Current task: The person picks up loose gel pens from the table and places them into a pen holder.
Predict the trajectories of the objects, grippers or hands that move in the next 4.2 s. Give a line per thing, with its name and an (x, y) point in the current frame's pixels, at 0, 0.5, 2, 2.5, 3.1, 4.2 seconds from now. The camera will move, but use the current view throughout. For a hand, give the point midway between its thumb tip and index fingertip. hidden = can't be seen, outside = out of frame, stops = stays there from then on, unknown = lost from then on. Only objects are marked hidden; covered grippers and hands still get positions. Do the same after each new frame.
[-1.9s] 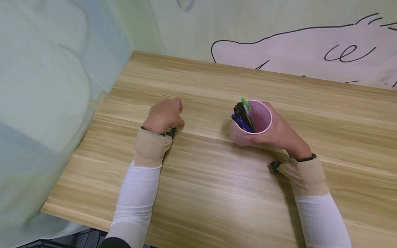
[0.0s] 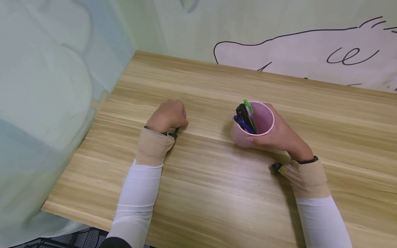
black gel pen: (178, 127) (179, 126) (181, 128) (186, 125) (192, 119) (201, 108)
left hand: (174, 123) (177, 118) (182, 106) (185, 104) (189, 98) (195, 89)

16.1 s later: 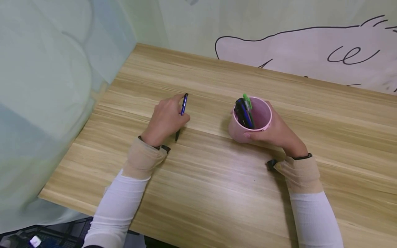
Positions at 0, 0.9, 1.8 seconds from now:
blue gel pen with black grip: (181, 117) (192, 114) (202, 108)
left hand: (176, 105) (186, 103) (196, 99)

